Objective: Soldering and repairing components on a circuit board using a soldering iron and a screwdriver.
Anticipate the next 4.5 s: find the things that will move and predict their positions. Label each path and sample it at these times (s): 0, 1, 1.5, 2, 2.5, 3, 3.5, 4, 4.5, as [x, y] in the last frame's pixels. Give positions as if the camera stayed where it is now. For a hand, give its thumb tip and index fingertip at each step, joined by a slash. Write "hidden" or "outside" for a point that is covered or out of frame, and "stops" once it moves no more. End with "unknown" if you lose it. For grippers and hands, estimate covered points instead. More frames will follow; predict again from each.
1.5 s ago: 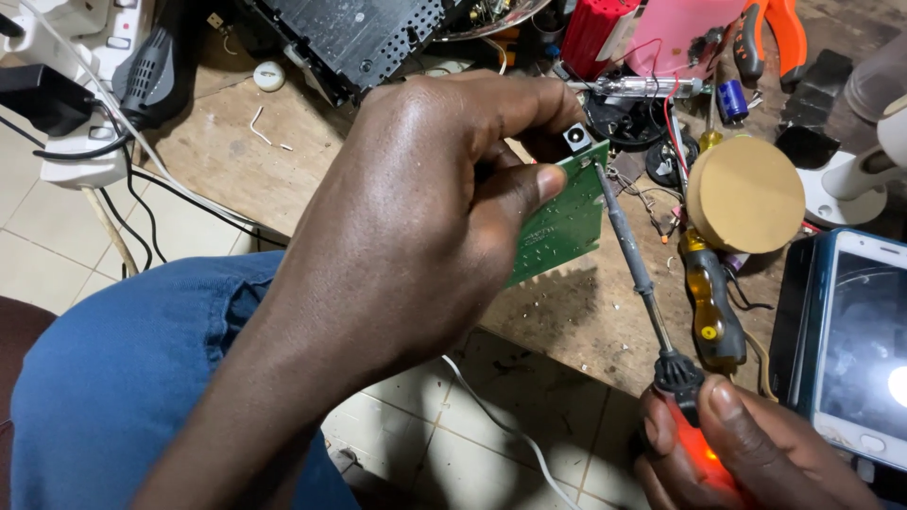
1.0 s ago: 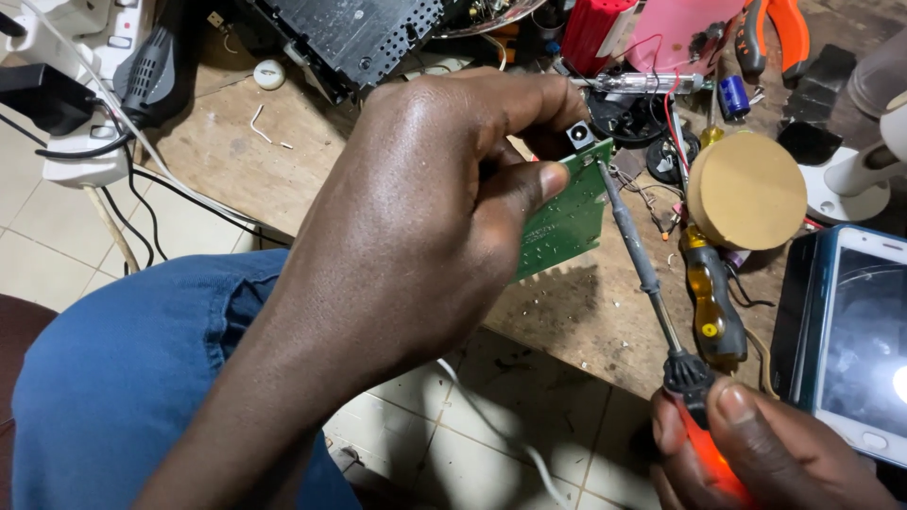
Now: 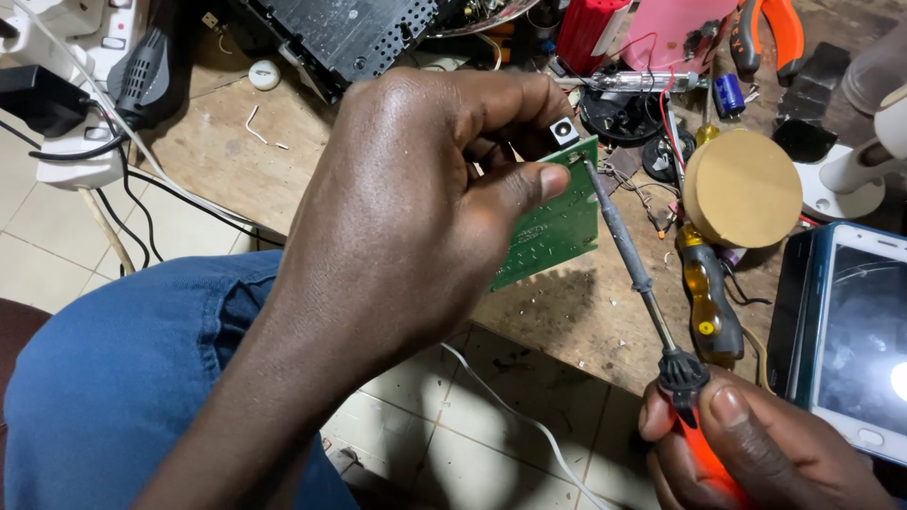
green circuit board: [536, 229] [525, 243] [529, 238] [525, 239] [531, 235] [531, 235] [528, 235] [521, 233] [582, 411]
soldering iron with glowing red handle: [682, 375] [672, 373] [682, 369] [684, 366] [688, 364] [691, 362] [691, 365] [690, 356] [849, 349]
left hand: [562, 179]/[569, 130] [562, 168]/[570, 133] [561, 169]/[563, 120] [559, 168]/[558, 122] [566, 172]/[567, 122] [569, 175]/[568, 120] [565, 169]/[564, 116] [555, 172]/[560, 127] [639, 311]/[660, 276]
right hand: [710, 394]/[641, 435] [694, 387]/[635, 433] [702, 391]/[643, 429] [687, 388]/[657, 429] [689, 394]/[648, 416] [694, 389]/[646, 409] [700, 388]/[646, 415] [711, 384]/[647, 401] [741, 382]/[753, 402]

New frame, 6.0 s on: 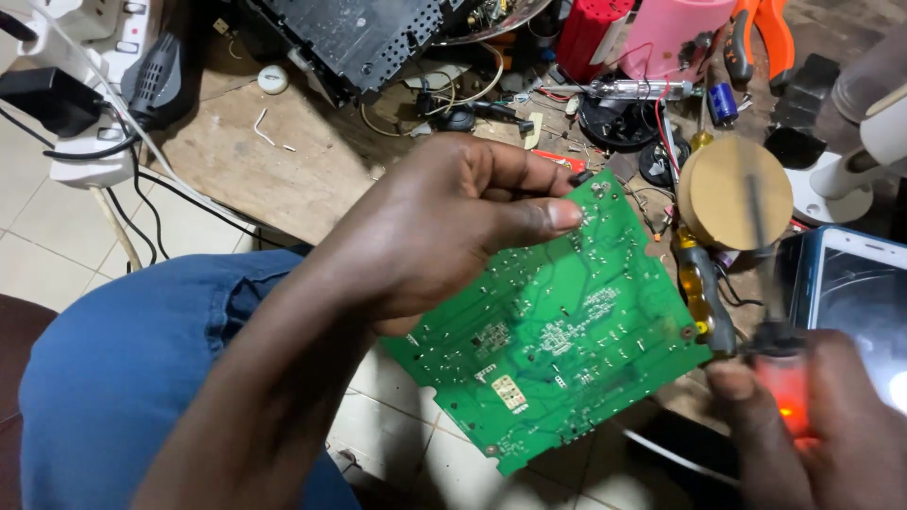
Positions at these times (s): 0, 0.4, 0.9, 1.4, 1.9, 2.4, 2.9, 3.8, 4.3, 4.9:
green circuit board: [546, 326] [552, 358] [550, 363] [553, 368] [551, 366] [557, 367] [550, 330] [560, 290] [563, 288] [570, 291]
soldering iron with glowing red handle: [777, 340] [742, 344] [730, 342] [724, 340] [716, 340] [710, 334] [726, 341] [702, 359] [705, 359] [688, 348]
left hand: [582, 222]/[588, 197] [592, 244]/[599, 239] [597, 253]/[600, 249] [608, 259]/[593, 281] [605, 254]/[596, 272] [606, 254]/[601, 269] [594, 227]/[595, 225] [588, 195]/[585, 168] [592, 199]/[591, 170] [591, 190]/[586, 176]
right hand: [733, 359]/[769, 383] [746, 368]/[733, 385] [729, 360]/[711, 378] [721, 356]/[715, 388] [699, 363]/[712, 372] [690, 358]/[713, 372] [713, 358]/[712, 388] [731, 360]/[697, 444] [730, 356]/[705, 451] [691, 361]/[684, 440]

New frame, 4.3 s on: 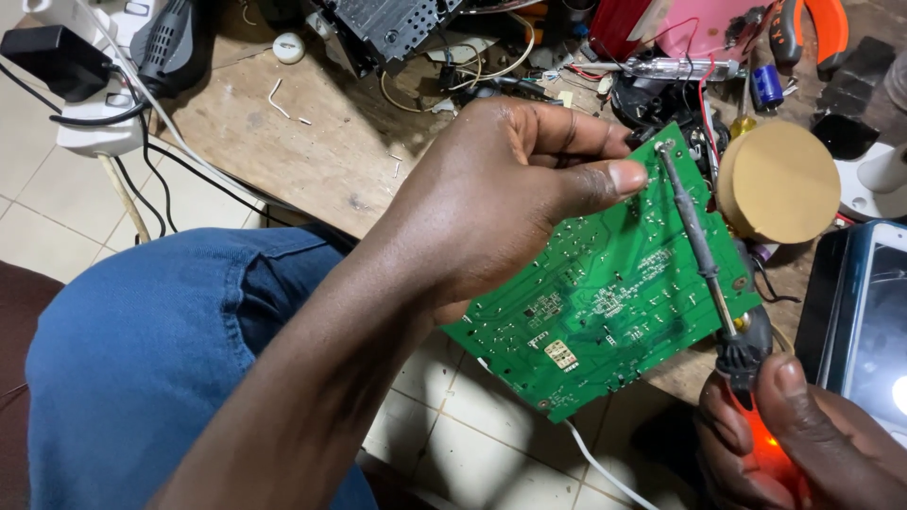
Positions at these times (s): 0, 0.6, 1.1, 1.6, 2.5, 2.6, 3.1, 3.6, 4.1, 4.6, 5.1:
green circuit board: [601, 276] [608, 280] [612, 291] [616, 280] [619, 277] [625, 276] [637, 281] [652, 273] [649, 269] [667, 270] [658, 269]
soldering iron with glowing red handle: [740, 357] [722, 345] [718, 336] [727, 340] [730, 355] [727, 357] [736, 361] [720, 349] [702, 348] [716, 336] [720, 330]
left hand: [644, 180]/[638, 150] [641, 170]/[631, 156] [639, 174]/[629, 166] [642, 168]/[637, 139] [648, 169]/[644, 136] [652, 168]/[647, 141] [652, 169]/[649, 137] [667, 168]/[651, 127] [661, 165]/[646, 129] [668, 165]/[651, 129] [659, 161]/[644, 133]
right hand: [768, 355]/[735, 452] [725, 358]/[711, 439] [698, 347]/[721, 342] [717, 354]/[735, 418] [745, 367]/[694, 442] [745, 363]/[695, 443] [763, 368]/[704, 449] [721, 359]/[683, 436] [702, 352]/[666, 441] [688, 346]/[711, 411] [683, 350]/[709, 383]

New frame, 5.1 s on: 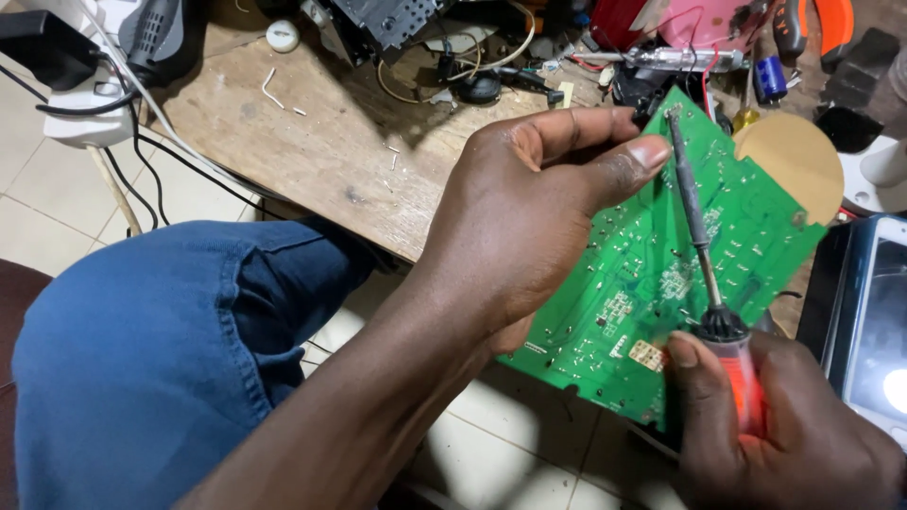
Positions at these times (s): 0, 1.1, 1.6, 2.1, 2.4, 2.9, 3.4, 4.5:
green circuit board: [662, 264] [654, 258] [655, 257] [651, 260] [654, 258] [647, 256] [624, 250] [644, 245]
soldering iron with glowing red handle: [721, 326] [736, 297] [742, 295] [727, 300] [728, 300] [716, 294] [677, 289] [714, 285]
left hand: [664, 152]/[648, 124] [651, 143]/[640, 118] [655, 143]/[641, 114] [654, 146]/[640, 116] [651, 143]/[638, 117] [643, 141]/[636, 119] [627, 134]/[617, 121] [647, 129]/[636, 106]
right hand: [684, 346]/[710, 380] [737, 321]/[726, 311] [745, 318]/[732, 290] [719, 327]/[701, 314] [714, 326]/[746, 284] [708, 326]/[757, 270] [671, 327]/[715, 274] [701, 323]/[738, 269]

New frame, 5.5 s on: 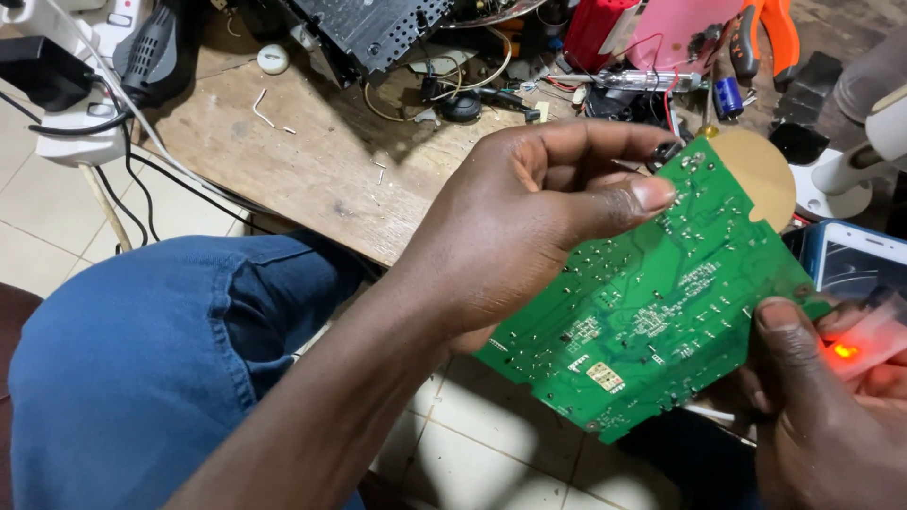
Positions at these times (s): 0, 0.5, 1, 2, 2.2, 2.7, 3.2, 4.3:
green circuit board: [652, 290] [654, 289] [650, 292] [692, 292] [644, 282] [622, 368] [630, 413] [638, 424]
soldering iron with glowing red handle: [886, 320] [890, 317] [879, 297] outside outside outside [873, 278] outside
left hand: [666, 201]/[676, 144] [671, 198]/[665, 143] [709, 233]/[701, 161] [737, 253]/[757, 195] [682, 218]/[673, 170] [682, 318]/[688, 300] [712, 367]/[733, 337] [692, 380]/[722, 346]
right hand: [778, 299]/[818, 325] [776, 297]/[817, 326] [769, 295]/[803, 319] [771, 302]/[776, 309] [772, 294]/[769, 316] [811, 332]/[801, 313] [737, 384]/[753, 330] [738, 406]/[763, 361]

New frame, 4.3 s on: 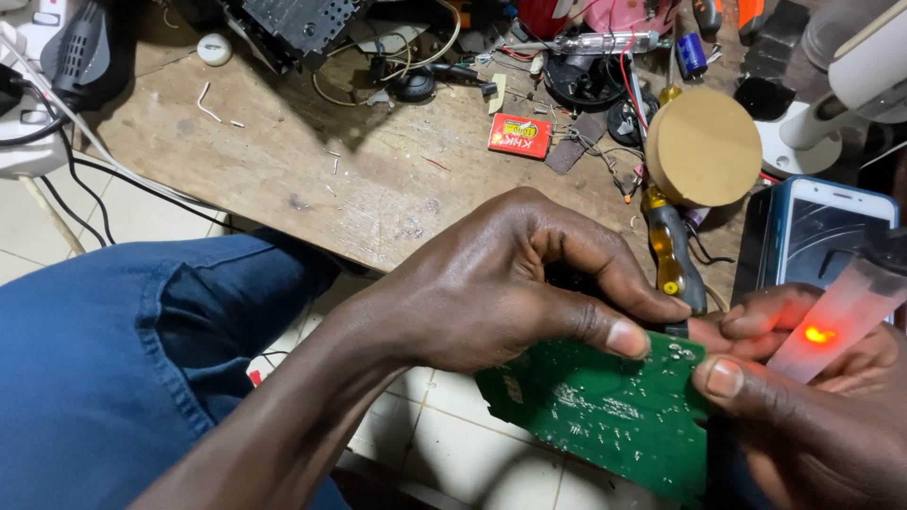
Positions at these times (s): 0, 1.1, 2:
green circuit board: [602, 399] [619, 407] [617, 374]
soldering iron with glowing red handle: [889, 258] [900, 281] [804, 297]
left hand: [642, 351]/[673, 313] [653, 354]/[700, 306] [639, 260]/[672, 216]
right hand: [707, 372]/[732, 325] [722, 411]/[760, 326] [676, 475]/[686, 375]

